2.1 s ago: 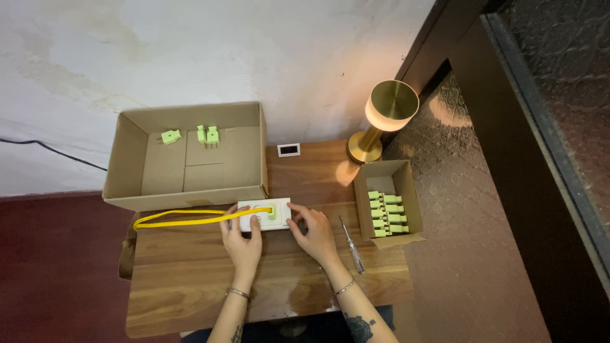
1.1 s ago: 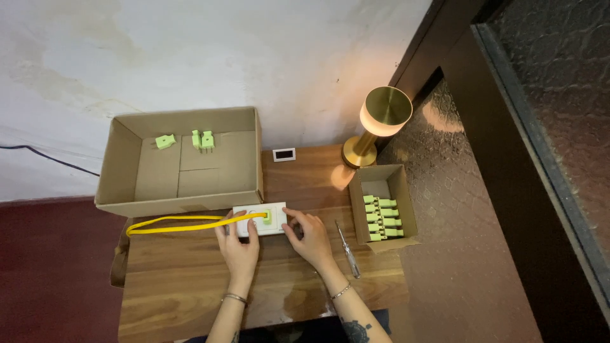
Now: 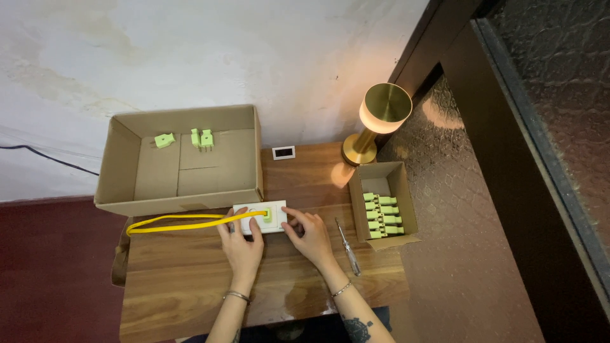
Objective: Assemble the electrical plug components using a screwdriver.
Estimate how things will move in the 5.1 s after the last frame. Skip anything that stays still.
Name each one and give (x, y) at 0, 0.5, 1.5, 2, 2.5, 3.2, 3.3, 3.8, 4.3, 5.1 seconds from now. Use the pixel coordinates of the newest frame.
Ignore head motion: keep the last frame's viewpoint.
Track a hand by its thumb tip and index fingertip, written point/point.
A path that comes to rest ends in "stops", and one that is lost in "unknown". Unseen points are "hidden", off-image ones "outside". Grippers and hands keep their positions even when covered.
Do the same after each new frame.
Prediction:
green plug body: (267, 216) (267, 216) (267, 216) (267, 216) (267, 216) (267, 216) (267, 216) (267, 214) (268, 212) (282, 239)
left hand: (252, 220)/(246, 210) (252, 220)/(244, 209) (270, 226)/(252, 207) (270, 226)/(252, 206) (271, 227)/(254, 206) (271, 226)/(254, 205) (271, 226)/(254, 204) (270, 231)/(254, 205) (271, 231)/(253, 207) (274, 227)/(252, 205)
right hand: (283, 226)/(283, 212) (284, 225)/(282, 211) (283, 223)/(283, 211) (284, 223)/(283, 211) (283, 223)/(282, 212) (290, 222)/(286, 208) (287, 222)/(283, 209) (261, 218)/(263, 208) (261, 216)/(265, 208) (276, 245)/(275, 234)

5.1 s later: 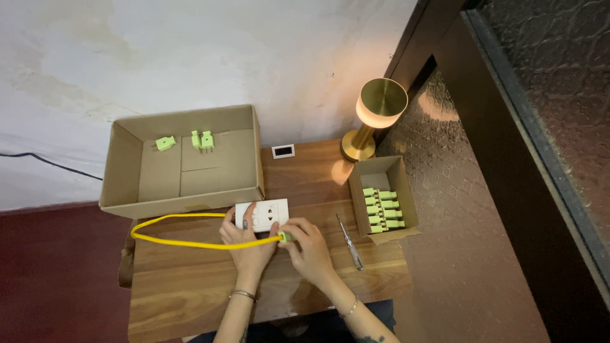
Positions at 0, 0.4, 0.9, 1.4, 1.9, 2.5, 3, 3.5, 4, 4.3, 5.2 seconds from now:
green plug body: (284, 237) (313, 241) (313, 245) (317, 247) (314, 245) stops
clear-handled screwdriver: (351, 245) (351, 245) (351, 245) (351, 245) (348, 244) (346, 252) (340, 245) (329, 239) (328, 238) (321, 238) (323, 244)
left hand: (275, 225)/(253, 204) (274, 246)/(240, 220) (259, 271)/(259, 266) (311, 254)/(313, 240) (320, 251)/(315, 236) stops
right hand: (277, 243)/(277, 232) (307, 244)/(305, 234) (303, 250)/(305, 235) (321, 253)/(316, 233) (346, 254)/(357, 249) (347, 260)/(352, 255) (332, 248)/(337, 244) (318, 242)/(327, 237) (317, 242)/(327, 238) (313, 244)/(323, 242) (320, 250)/(314, 240)

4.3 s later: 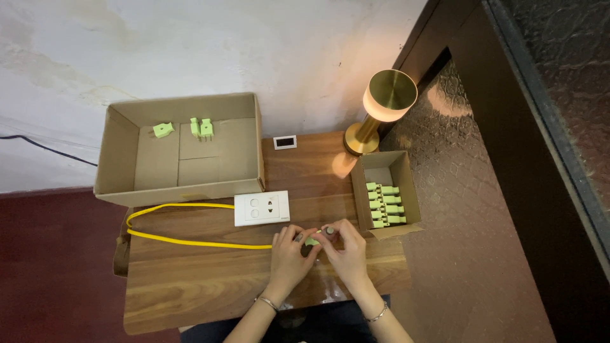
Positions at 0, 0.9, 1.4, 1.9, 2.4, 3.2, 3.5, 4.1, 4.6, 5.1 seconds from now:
right hand: (314, 235)/(324, 234) (321, 242)/(315, 232) (328, 236)/(319, 231) (320, 240)/(315, 220) (323, 237)/(317, 230) (321, 231)/(325, 229) (321, 230)/(326, 229) (316, 236)/(312, 222) (313, 248)/(314, 218) (322, 235)/(315, 233)

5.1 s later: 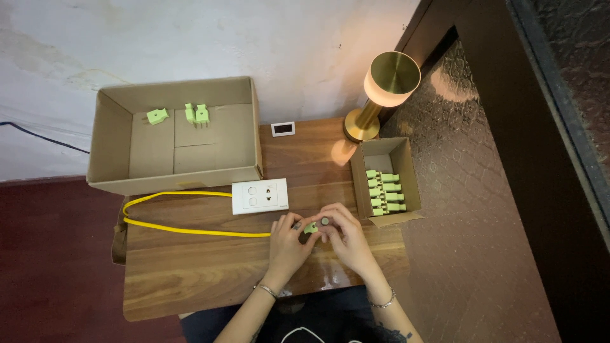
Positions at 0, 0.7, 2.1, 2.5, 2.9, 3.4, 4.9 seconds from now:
clear-handled screwdriver: (323, 222) (324, 226) (344, 219) (345, 210) (346, 209) (341, 208) (341, 208)
left hand: (319, 234)/(313, 223) (316, 235)/(313, 222) (321, 231)/(315, 218) (322, 233)/(313, 220) (322, 235)/(313, 221) (313, 246)/(310, 231) (287, 237)/(295, 237)
right hand: (322, 224)/(314, 222) (312, 230)/(319, 220) (343, 234)/(350, 235) (349, 228)/(352, 234) (344, 231)/(349, 239) (323, 242)/(319, 235) (315, 240)/(313, 224)

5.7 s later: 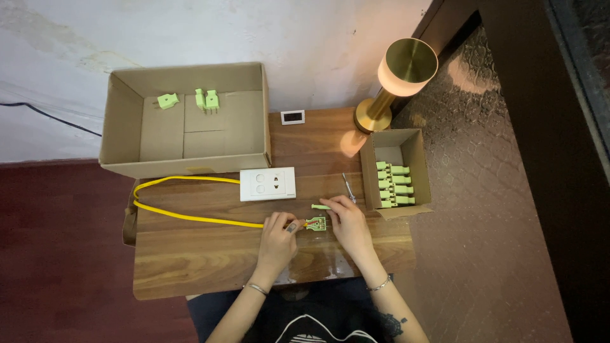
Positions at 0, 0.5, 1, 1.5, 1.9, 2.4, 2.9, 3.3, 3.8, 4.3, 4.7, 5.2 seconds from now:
yellow cable: (152, 210) (152, 210) (152, 210) (151, 210) (151, 210) (151, 210) (152, 211) (151, 211) (151, 210) (151, 212) (150, 211) (147, 222)
brass plug prong: hidden hidden (327, 227) (327, 227) (327, 227) (327, 227) (327, 227) (327, 228) (331, 217) (327, 214) stops
left hand: (296, 225)/(302, 226) (298, 226)/(302, 226) (299, 227)/(302, 227) (296, 227)/(302, 227) (298, 227)/(301, 227) (298, 226)/(302, 226) (296, 227)/(303, 227) (298, 227)/(302, 227) (298, 227)/(302, 226) (298, 228)/(302, 227) (296, 226)/(301, 227) (275, 214)/(280, 213)
right hand: (329, 211)/(320, 202) (327, 209)/(319, 202) (332, 218)/(328, 216) (336, 223)/(332, 221) (333, 222)/(331, 222) (336, 214)/(336, 213) (334, 231)/(329, 226) (331, 232)/(328, 226) (338, 223)/(335, 220) (333, 223)/(331, 217) (322, 231)/(323, 221) (321, 230)/(321, 221)

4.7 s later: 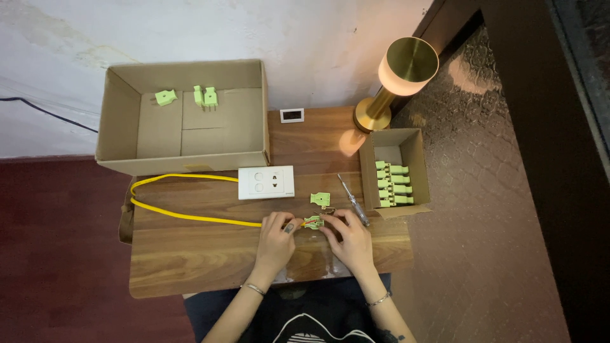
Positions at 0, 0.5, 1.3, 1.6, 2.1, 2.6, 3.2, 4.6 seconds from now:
yellow cable: (149, 208) (145, 218) stops
brass plug prong: (326, 212) (326, 212) (326, 214) (326, 214) (325, 218) (324, 224) stops
left hand: (295, 224)/(301, 225) (274, 212)/(279, 211) (318, 231)/(313, 216) stops
right hand: (321, 229)/(322, 219) (320, 228)/(320, 219) (332, 218)/(330, 215) (332, 218)/(330, 215) (330, 220)/(329, 220) (327, 225)/(325, 227) (333, 222)/(327, 222) (331, 219)/(328, 220)

